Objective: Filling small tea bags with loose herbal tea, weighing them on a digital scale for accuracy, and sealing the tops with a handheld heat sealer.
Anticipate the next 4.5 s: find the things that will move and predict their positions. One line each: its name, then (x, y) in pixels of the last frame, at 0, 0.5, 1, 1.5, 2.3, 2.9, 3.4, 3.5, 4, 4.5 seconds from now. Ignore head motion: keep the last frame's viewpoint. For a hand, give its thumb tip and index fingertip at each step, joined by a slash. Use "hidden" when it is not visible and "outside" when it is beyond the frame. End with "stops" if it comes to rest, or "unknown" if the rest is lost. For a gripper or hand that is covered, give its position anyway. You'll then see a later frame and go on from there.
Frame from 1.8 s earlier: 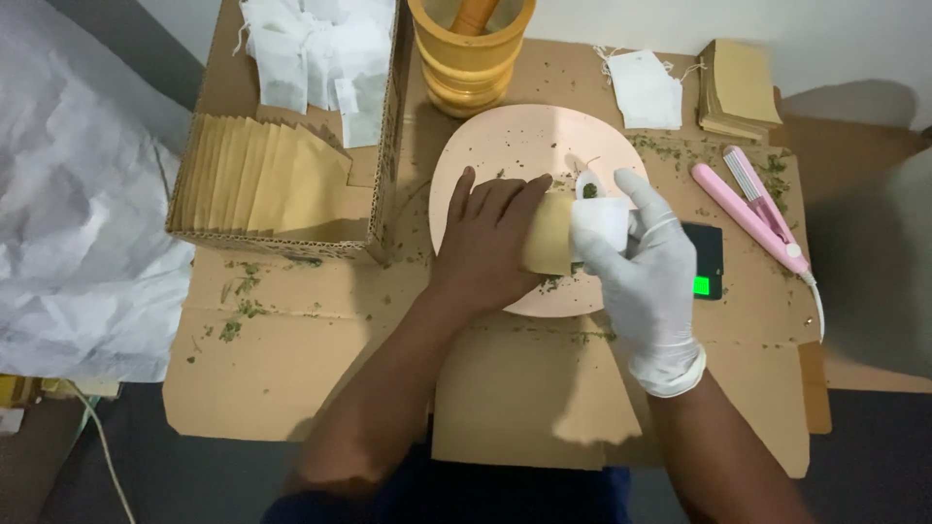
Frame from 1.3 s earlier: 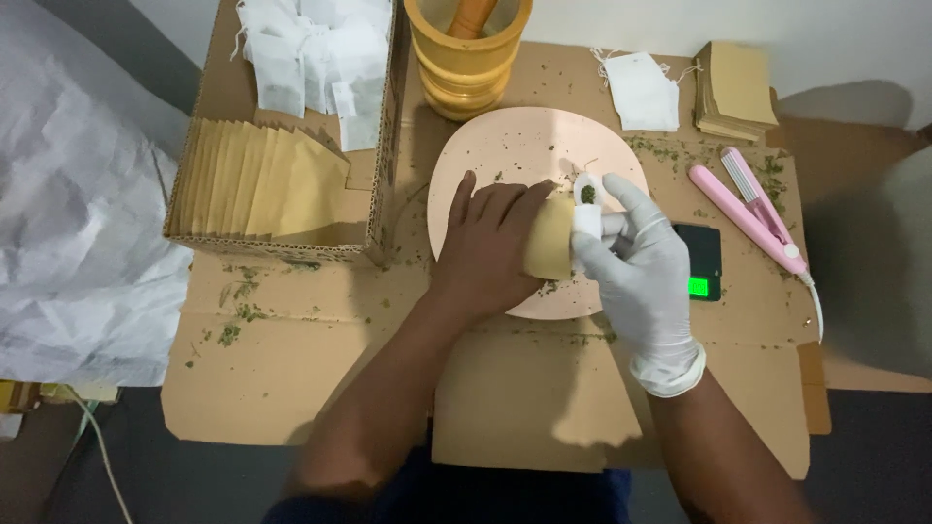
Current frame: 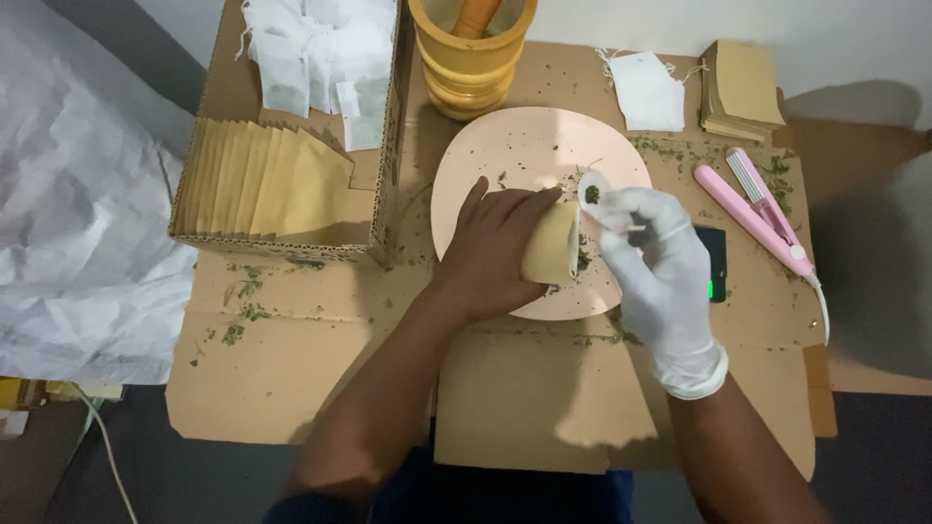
brown paper pouch: (549, 245) (548, 268) (547, 294) (547, 292) (546, 288) (546, 252) (545, 233) (543, 241) (536, 242) (524, 228)
left hand: (544, 281)/(557, 194) (548, 303)/(578, 217) (563, 320)/(601, 253) (569, 326)/(596, 254) (558, 325)/(586, 237) (542, 298)/(558, 185) (534, 245)/(523, 168) (539, 245)/(536, 204) (514, 222)/(513, 228) (512, 206)/(506, 223)
right hand: (605, 229)/(611, 196) (570, 271)/(570, 270) (604, 271)/(600, 291) (577, 278)/(594, 301) (618, 252)/(550, 262) (605, 270)/(612, 215) (601, 240)/(628, 180) (597, 234)/(629, 170) (593, 225)/(621, 173) (769, 192)/(771, 210)

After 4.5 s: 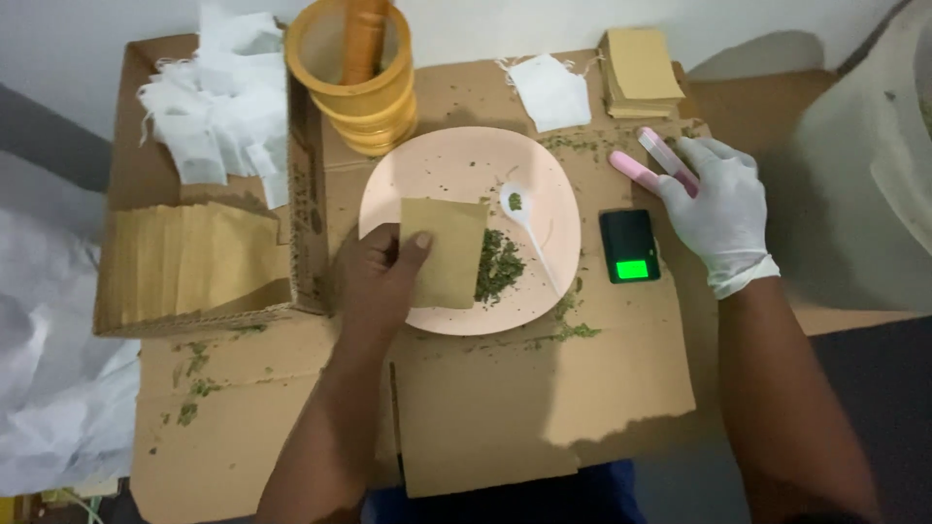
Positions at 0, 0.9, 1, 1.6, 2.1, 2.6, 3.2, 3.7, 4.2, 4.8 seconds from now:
brown paper pouch: (443, 253) (437, 250) (443, 245) (460, 238) (461, 244) (463, 246) (464, 248) (465, 247) (464, 242) (462, 236)
pink handheld heat sealer: (670, 176) (694, 168) (706, 162) (516, 193) (496, 216) (494, 216) (494, 217) (494, 216) (495, 216) (499, 209)
left hand: (425, 235)/(426, 251) (420, 235)/(423, 238) (428, 227)/(424, 245) (445, 218)/(418, 245) (443, 228)/(431, 249) (447, 228)/(421, 255) (447, 231)/(433, 253) (448, 231)/(411, 255) (448, 228)/(410, 254) (451, 240)/(442, 242)
right hand: (675, 168)/(681, 184) (684, 186)/(711, 138) (694, 184)/(724, 127) (517, 229)/(516, 147) (501, 238)/(496, 182) (502, 236)/(497, 189) (505, 237)/(497, 191) (501, 231)/(498, 190) (500, 228)/(497, 191) (508, 222)/(506, 184)

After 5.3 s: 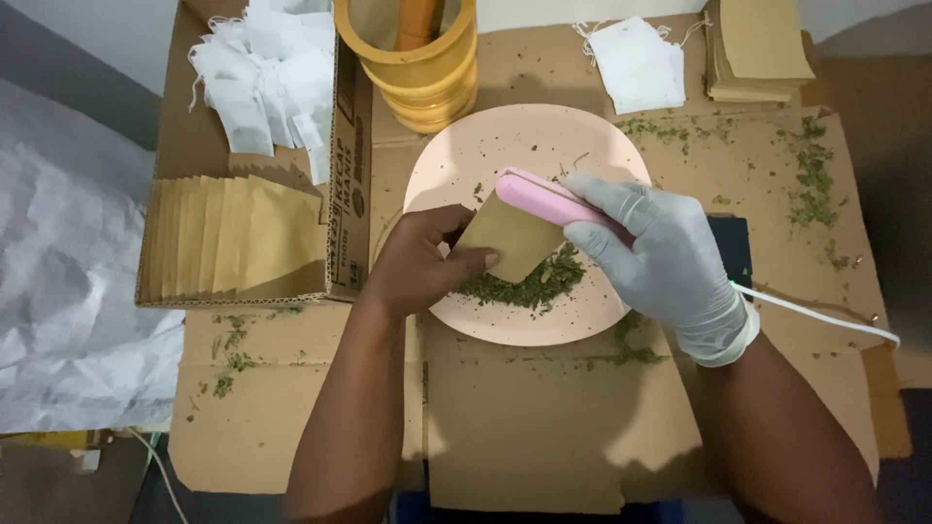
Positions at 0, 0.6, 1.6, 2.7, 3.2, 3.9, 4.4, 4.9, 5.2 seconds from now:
left hand: (492, 255)/(481, 252) (489, 248)/(479, 256) (492, 249)/(464, 261) stops

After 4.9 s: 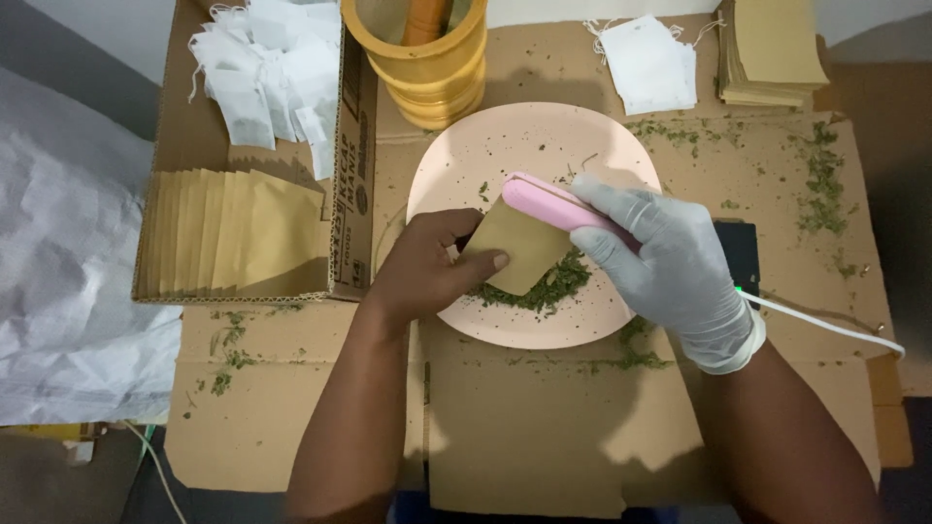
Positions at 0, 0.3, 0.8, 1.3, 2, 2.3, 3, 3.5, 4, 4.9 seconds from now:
left hand: (501, 254)/(469, 266) (503, 255)/(467, 265) (503, 254)/(481, 264) (503, 256)/(487, 262) (502, 256)/(475, 266) (502, 258)/(475, 265) (503, 258)/(479, 264) (504, 256)/(487, 264) (506, 256)/(477, 267) (505, 258)/(492, 262)

